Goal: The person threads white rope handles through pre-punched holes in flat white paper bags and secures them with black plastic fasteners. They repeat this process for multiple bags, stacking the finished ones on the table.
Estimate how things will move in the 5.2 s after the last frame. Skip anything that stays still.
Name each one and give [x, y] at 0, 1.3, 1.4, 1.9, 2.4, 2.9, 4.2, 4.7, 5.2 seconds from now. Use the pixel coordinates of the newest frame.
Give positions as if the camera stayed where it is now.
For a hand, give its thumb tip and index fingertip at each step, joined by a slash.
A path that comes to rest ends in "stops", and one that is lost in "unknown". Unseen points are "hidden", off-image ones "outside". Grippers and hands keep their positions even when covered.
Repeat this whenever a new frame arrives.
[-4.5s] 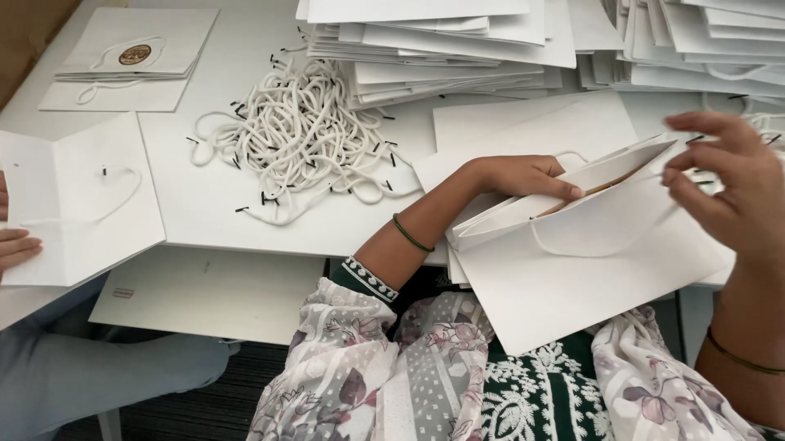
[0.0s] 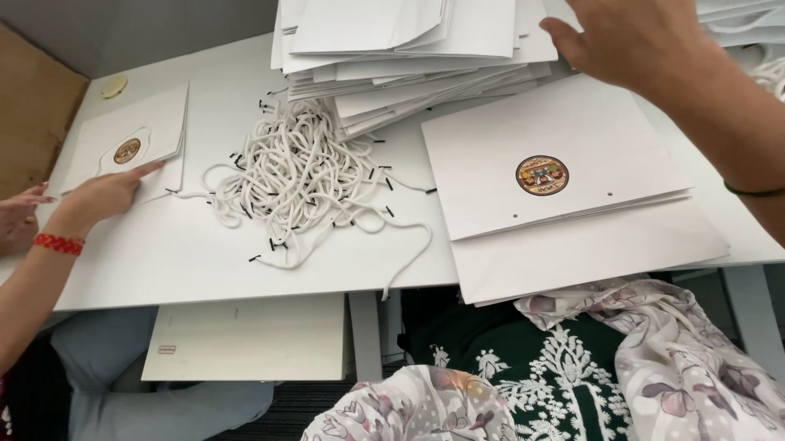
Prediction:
stack of flat white paper bags: [411, 31] [404, 21] [405, 22] [420, 20] [426, 28] [462, 109] [549, 219] [540, 189] [538, 229]
white paper bag with round logo: [552, 159] [552, 159] [552, 159] [552, 159] [552, 159] [552, 159] [395, 40] [389, 18] [495, 122]
left hand: [128, 187]/[157, 161] [59, 258]/[68, 244] [52, 261]/[59, 251] [60, 265]/[67, 258] [51, 281]/[55, 280] [309, 279]/[330, 295] [344, 117]/[319, 128] outside/[274, 5] [400, 174]/[408, 171]
right hand: [557, 34]/[589, 11] [431, 78]/[408, 26] [442, 88]/[414, 23] [452, 14]/[439, 8] [458, 56]/[440, 38] [497, 164]/[469, 141] [624, 299]/[592, 268] [599, 262]/[562, 235] [649, 330]/[630, 283]

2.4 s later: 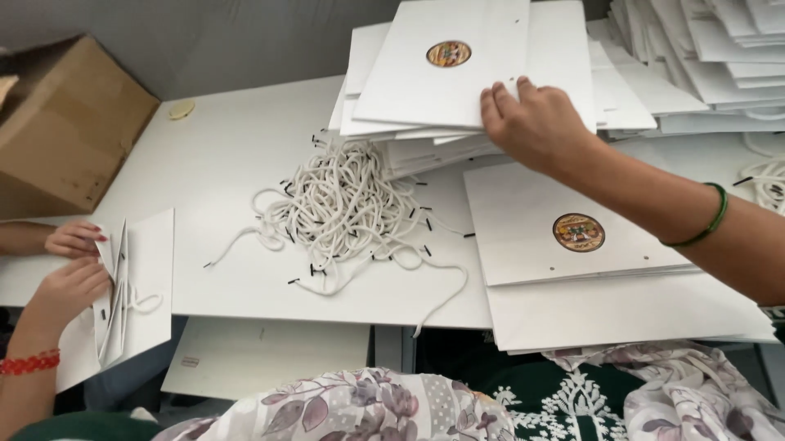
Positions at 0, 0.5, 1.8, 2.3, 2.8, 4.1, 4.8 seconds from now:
stack of flat white paper bags: [478, 74] [509, 152] [585, 265] [577, 234] [572, 274] [607, 298] [616, 310]
white paper bag with round logo: [570, 220] [570, 220] [452, 84] [458, 69] [551, 171] [593, 197] [607, 202]
left hand: [94, 274]/[97, 273] [348, 301]/[366, 319] [389, 147]/[362, 155] [350, 32]/[344, 46] [443, 208]/[449, 205] [497, 208]/[456, 181] [514, 252]/[496, 192]
right hand: [508, 102]/[492, 84] [542, 209]/[517, 184] [664, 358]/[631, 321] [638, 316]/[600, 284] [689, 394]/[668, 341] [686, 214]/[704, 190] outside

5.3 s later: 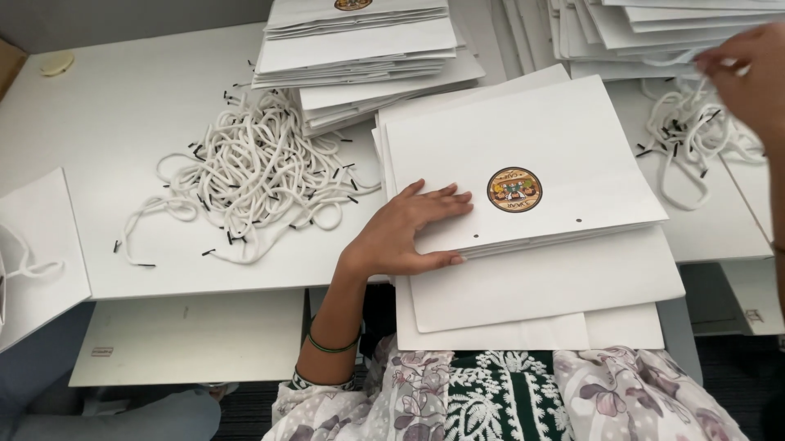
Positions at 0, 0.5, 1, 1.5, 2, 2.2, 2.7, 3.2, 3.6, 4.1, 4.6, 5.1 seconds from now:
white paper bag with round logo: [521, 169] [521, 169] [517, 162] [519, 160] [518, 159] [519, 158] [520, 161] [521, 157] [520, 163] [508, 154] [515, 164] [515, 163]
white rope handle with black tips: [697, 98] [623, 111] [516, 130] [518, 128] [517, 127] [519, 127] [524, 136] [528, 139] [523, 142] [514, 161] stops
left hand: [460, 264]/[469, 210] [460, 251]/[470, 207] [453, 230]/[464, 222] [451, 210]/[459, 206] [450, 205]/[457, 204] [452, 205]/[456, 203] [456, 205]/[448, 180] [455, 205]/[451, 191] [454, 208]/[453, 197] [448, 203]/[447, 196] [449, 207]/[448, 200] [446, 201]/[443, 191]

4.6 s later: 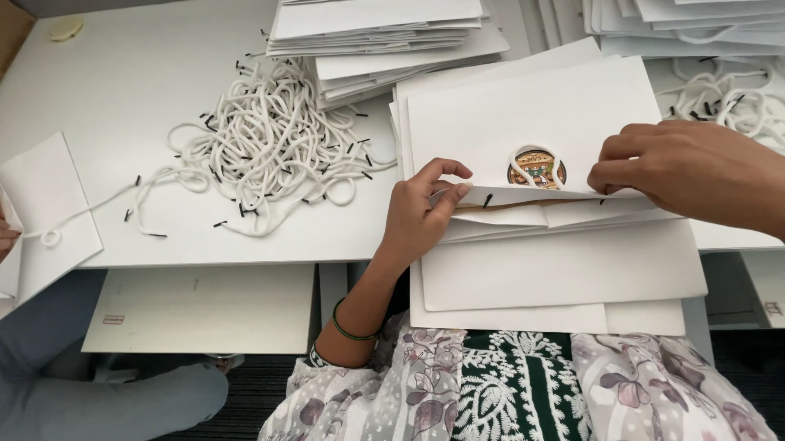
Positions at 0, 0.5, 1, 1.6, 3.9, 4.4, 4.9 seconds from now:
white paper bag with round logo: [540, 141] [539, 140] [538, 138] [538, 136] [556, 218] [555, 211] [555, 206]
white rope handle with black tips: [535, 147] [534, 145] [532, 138] [537, 136] [601, 130] hidden hidden
left hand: [467, 185]/[466, 178] [464, 179]/[460, 168] [461, 177]/[456, 163] [460, 175]/[457, 163] [545, 177]/[575, 136] [533, 151]/[591, 129] [534, 145]/[586, 122]
right hand: [629, 184]/[604, 180] [618, 191]/[605, 181] [622, 189]/[610, 171] [608, 198]/[600, 185] [767, 129]/outside unknown

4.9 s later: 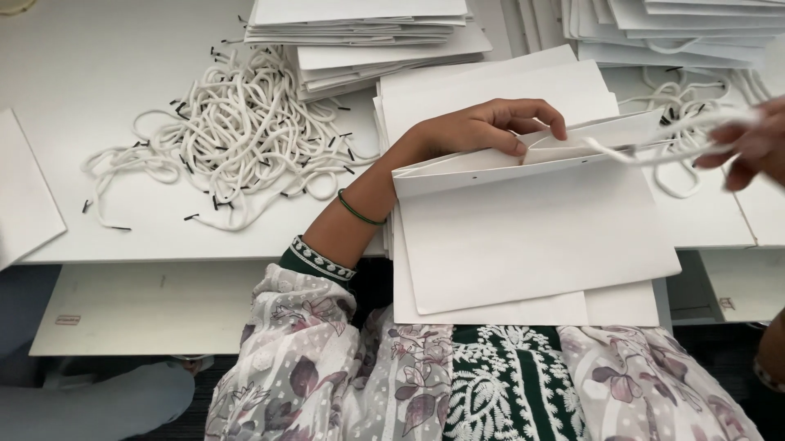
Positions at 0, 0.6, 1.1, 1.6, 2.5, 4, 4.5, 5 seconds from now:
white rope handle with black tips: hidden [574, 268] [541, 237] [542, 234] [515, 276] [497, 239] stops
left hand: [515, 156]/[563, 136] [511, 156]/[547, 132] [514, 156]/[553, 132] [516, 153]/[555, 131] [519, 151]/[556, 128] [534, 147]/[559, 128] [527, 150]/[557, 133] [519, 153]/[557, 137]

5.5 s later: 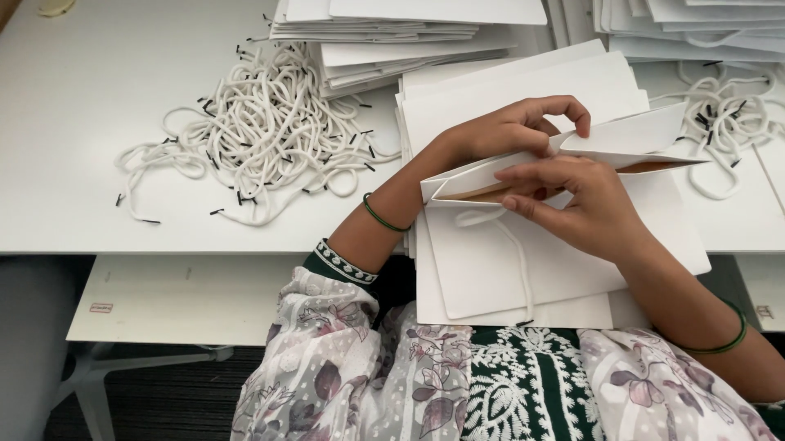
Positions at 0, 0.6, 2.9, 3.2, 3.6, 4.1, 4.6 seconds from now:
white rope handle with black tips: [512, 240] [516, 239] hidden [572, 242] [565, 241] [569, 244] [561, 244]
right hand: [509, 203]/[501, 181] [534, 182]/[525, 166] unknown

